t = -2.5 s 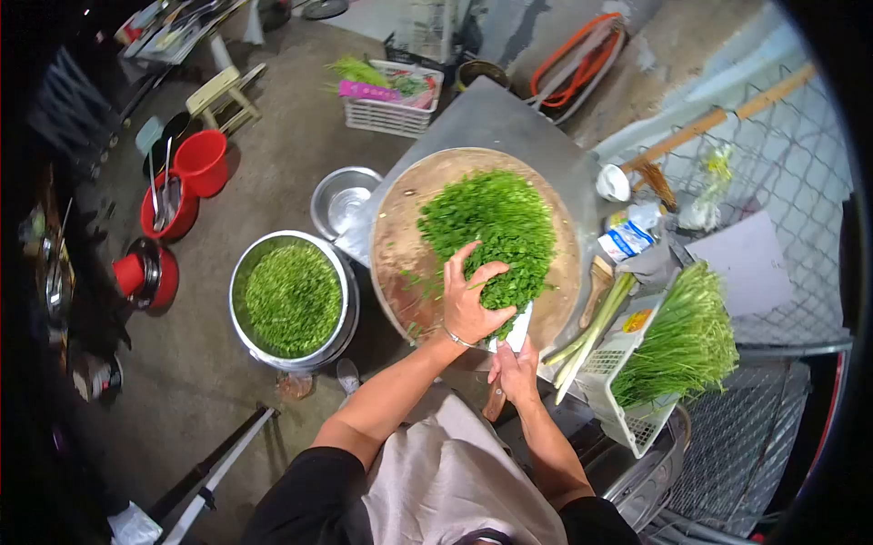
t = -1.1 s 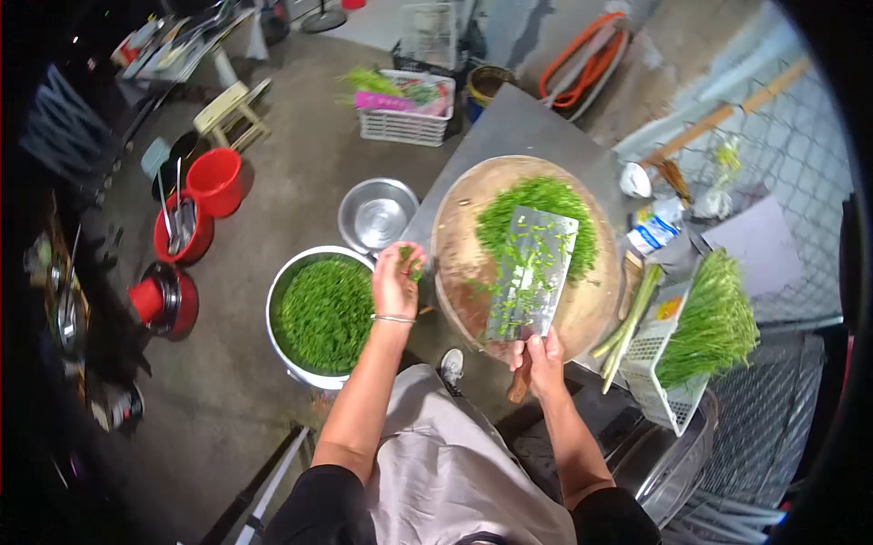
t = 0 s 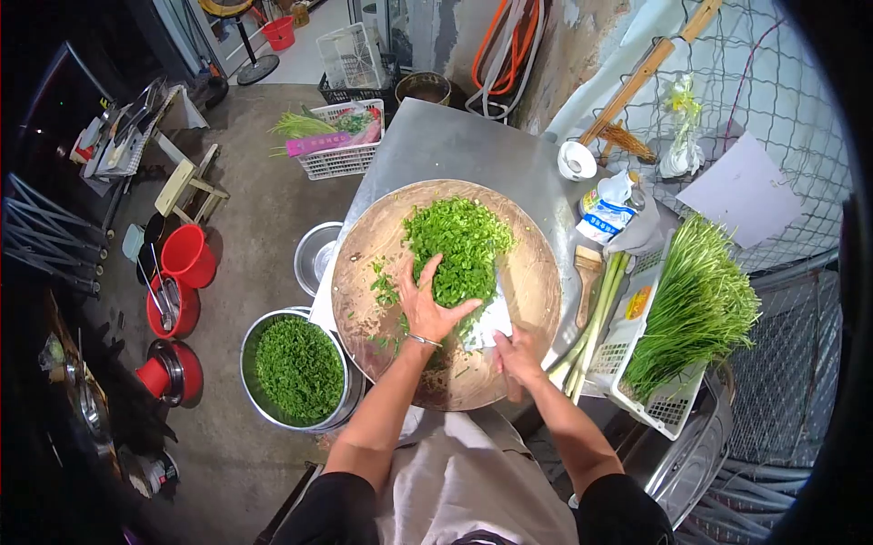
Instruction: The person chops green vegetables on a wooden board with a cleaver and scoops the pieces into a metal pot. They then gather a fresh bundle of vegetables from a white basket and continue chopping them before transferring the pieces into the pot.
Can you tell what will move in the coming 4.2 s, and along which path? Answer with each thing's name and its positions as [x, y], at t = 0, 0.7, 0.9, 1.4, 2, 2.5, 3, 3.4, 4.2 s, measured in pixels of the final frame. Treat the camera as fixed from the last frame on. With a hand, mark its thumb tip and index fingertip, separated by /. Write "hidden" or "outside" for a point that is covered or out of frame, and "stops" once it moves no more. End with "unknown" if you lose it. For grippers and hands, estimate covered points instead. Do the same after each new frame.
cleaver with wooden handle: [488, 320] [482, 334] [482, 341] [403, 378] [289, 374] [387, 340] [551, 245] [518, 204] [470, 270]
pile of chopped chives: [457, 252] [449, 262] [451, 263] [418, 301] [461, 235] [461, 235] [446, 243] [453, 239] [434, 259]
left hand: [478, 302]/[439, 255] [465, 317]/[445, 289] [469, 321]/[449, 291] [371, 363]/[338, 341] [276, 376]/[257, 368] [290, 328]/[300, 324] [414, 255]/[395, 233] [444, 254]/[417, 213] [460, 269]/[433, 238]
right hand: [493, 332]/[492, 336] [470, 355]/[471, 358] [470, 357]/[473, 365] [397, 393]/[402, 397] [304, 408]/[303, 387] [408, 391]/[408, 388] [573, 266]/[572, 279] [547, 215]/[556, 229] [478, 293]/[483, 303]

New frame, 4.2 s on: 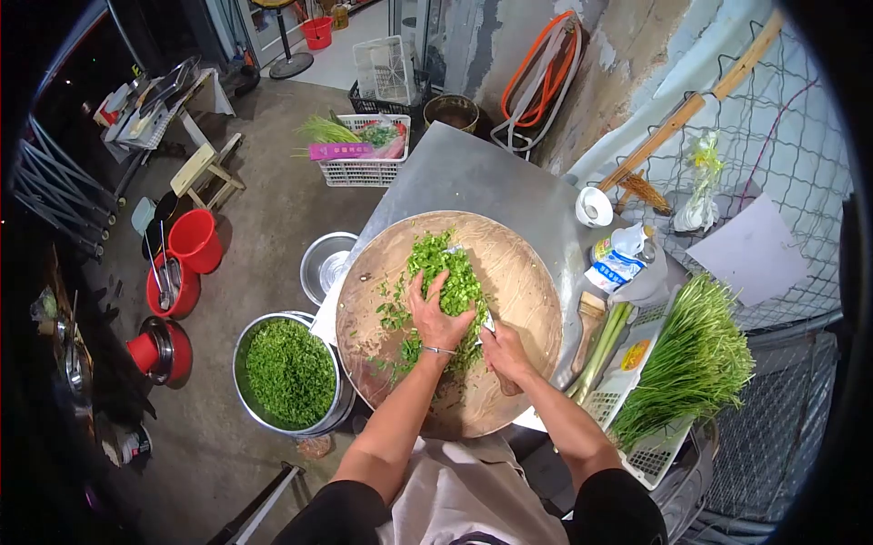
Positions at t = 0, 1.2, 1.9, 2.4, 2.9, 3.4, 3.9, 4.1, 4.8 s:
cleaver with wooden handle: [477, 307] [292, 379] [357, 347] [567, 349] [547, 291] [451, 226] [401, 307] [424, 335] [536, 354]
pile of chopped chives: [442, 289] [290, 359] [432, 351] [432, 351] [432, 351] [432, 351] [415, 339] [431, 358] [444, 356]
left hand: [468, 305]/[446, 271] [280, 376]/[258, 356] [265, 337]/[277, 334] [392, 347]/[390, 328] [380, 345]/[365, 325] [369, 343]/[343, 323] [363, 346]/[335, 325] [380, 355]/[353, 330] [436, 370]/[408, 330]
right hand: [482, 330]/[485, 340] [298, 405]/[307, 405] [371, 395]/[375, 398] [570, 382]/[566, 389] [560, 316]/[559, 326] [482, 232]/[491, 241] [429, 293]/[437, 285] [462, 327]/[477, 318] [550, 378]/[549, 391]

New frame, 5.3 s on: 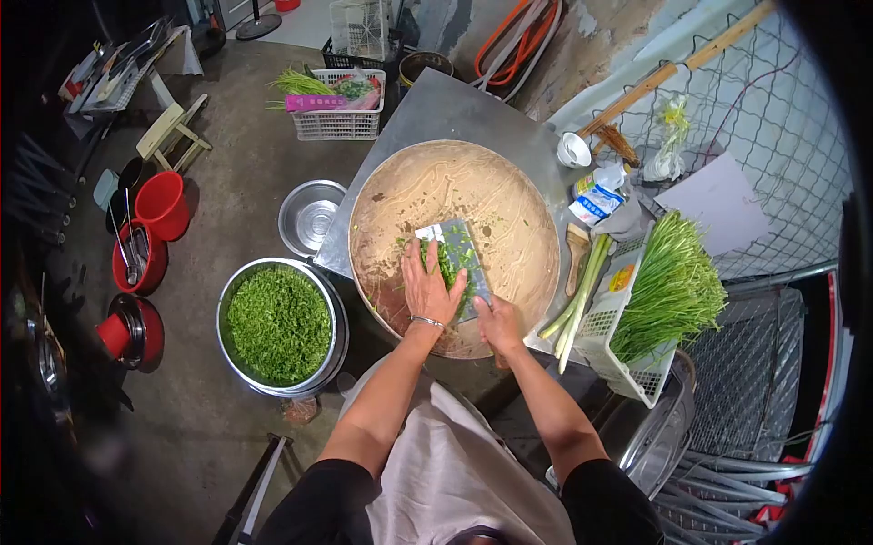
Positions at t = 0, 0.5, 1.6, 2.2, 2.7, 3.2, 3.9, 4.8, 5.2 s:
cleaver with wooden handle: [461, 271] [355, 278] [262, 322] [286, 323] [286, 350] [274, 382] [286, 355] [472, 217] [472, 222]
pile of chopped chives: [443, 263] [334, 269] [269, 319] stops
left hand: [462, 271]/[433, 240] [339, 283]/[318, 265] [289, 353]/[273, 319] [284, 358]/[249, 317] [288, 363]/[269, 321] [216, 344]/[241, 322] [259, 349]/[246, 330] [430, 368]/[440, 374] [464, 356]/[477, 355]
right hand: [476, 299]/[478, 309] [367, 321]/[379, 328] [277, 335]/[278, 337] [304, 357]/[289, 344] [313, 382]/[298, 376] [326, 425]/[308, 400] [309, 388]/[301, 375] [501, 284]/[500, 260] [486, 362]/[469, 364]

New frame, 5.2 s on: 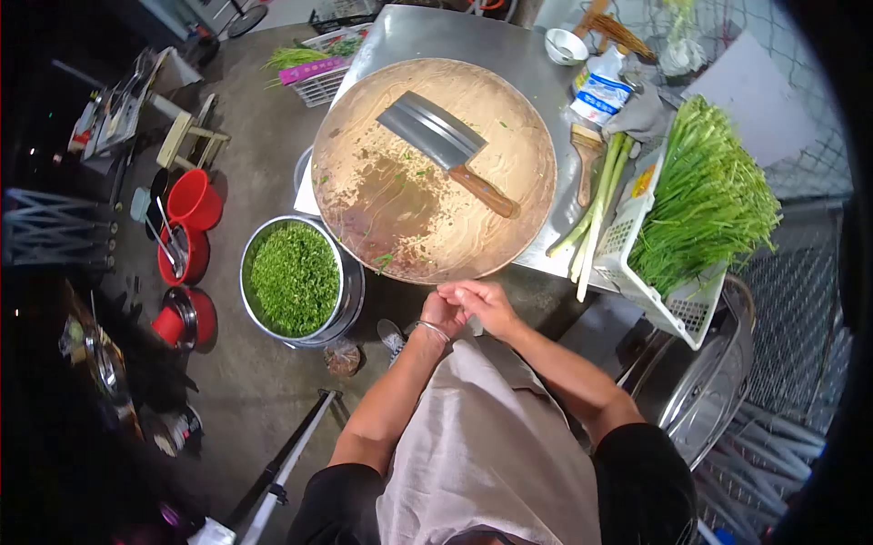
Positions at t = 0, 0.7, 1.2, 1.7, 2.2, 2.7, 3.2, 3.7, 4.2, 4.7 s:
stray chive leaf: hidden hidden hidden hidden [698, 276] [786, 279] hidden hidden hidden hidden
left hand: [450, 283]/[462, 280] [334, 277]/[349, 280] [258, 250]/[244, 236] [539, 176]/[544, 148] [666, 208]/[672, 188] [662, 194]/[667, 183] [618, 180]/[624, 168] [701, 232]/[704, 205] [687, 209]/[689, 183] [681, 186]/[662, 133]
right hand: [462, 286]/[446, 290] [317, 301]/[316, 293] [330, 323]/[326, 314] [712, 326]/[715, 316] [713, 284]/[710, 277] [780, 296]/[780, 292] [636, 214]/[637, 213] [721, 220]/[720, 219] [704, 200]/[702, 200] [708, 241]/[724, 241]

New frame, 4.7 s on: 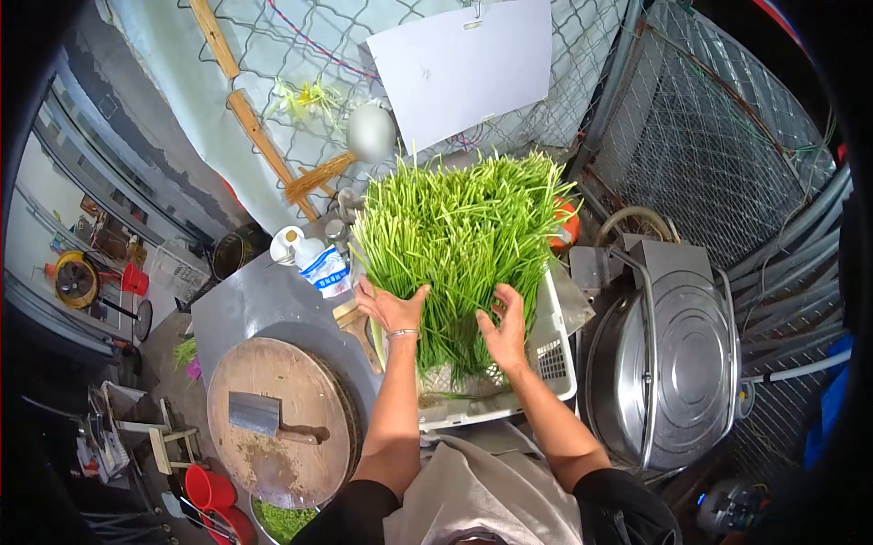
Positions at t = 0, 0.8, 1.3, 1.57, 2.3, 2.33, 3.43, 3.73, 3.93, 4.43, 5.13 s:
bundle of long green chives: [416, 266] [411, 280] [376, 316] [385, 318] [373, 333] [373, 333] [384, 341] [378, 371] [380, 382] [337, 376] [174, 460]
left hand: [423, 287]/[359, 278] [430, 301]/[384, 287] [395, 327]/[354, 321] [394, 336]/[369, 317] [401, 348]/[373, 334] [401, 348]/[373, 334] [423, 376]/[407, 356] [407, 412]/[401, 394] [392, 429]/[383, 413] [388, 397]/[375, 383] [157, 457]/[151, 430]
right hand: [481, 313]/[503, 285] [464, 285]/[459, 279] [418, 271]/[420, 266] [399, 270]/[396, 283] [388, 289]/[385, 286] [385, 290]/[382, 285] [413, 298]/[406, 308] [408, 317]/[405, 325] [404, 330]/[402, 332] [348, 331]/[354, 319] [173, 408]/[162, 402]

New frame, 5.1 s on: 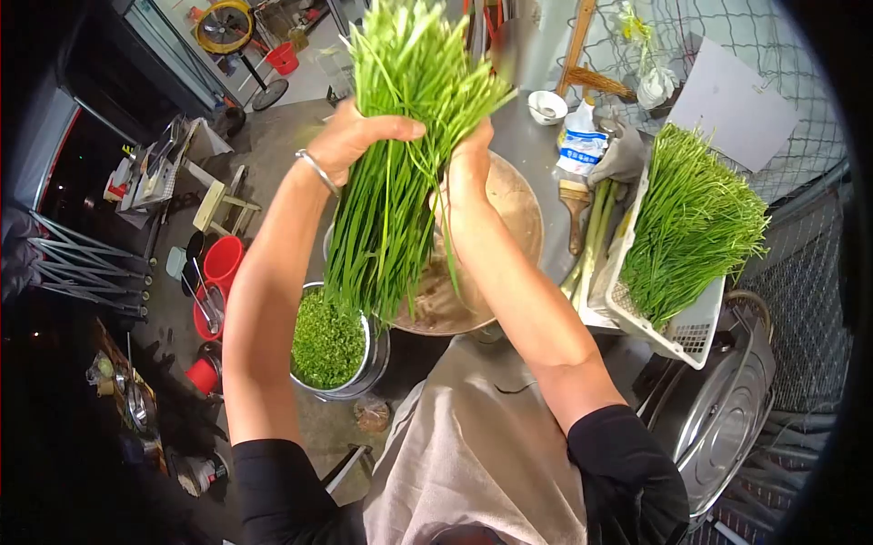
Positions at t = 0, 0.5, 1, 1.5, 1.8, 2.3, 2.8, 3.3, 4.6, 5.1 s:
cleaver with wooden handle: [478, 199] [478, 199] [478, 199] [478, 199] [478, 199] [460, 192] [468, 179] [492, 148] [510, 188] [535, 254]
bundle of long green chives: [398, 163] [406, 256] [408, 247] [410, 242] [413, 239] [412, 243] [412, 252] [404, 253] [404, 239] [414, 249]
left hand: [424, 131]/[425, 104] [415, 224]/[401, 196] [399, 209]/[372, 184] [406, 209]/[385, 178] [432, 252]/[397, 193] [437, 257]/[397, 197] [417, 233]/[397, 190] [377, 210]/[374, 212] [448, 268]/[430, 200] [426, 226]/[385, 167]
right hand: [487, 110]/[448, 99] [459, 241]/[441, 241] [472, 271]/[465, 279] [459, 264]/[450, 277] [437, 243]/[422, 251] [473, 261]/[484, 244] [522, 193]/[513, 185] [565, 168]/[562, 154] [557, 239]/[558, 229] [601, 290]/[597, 278]

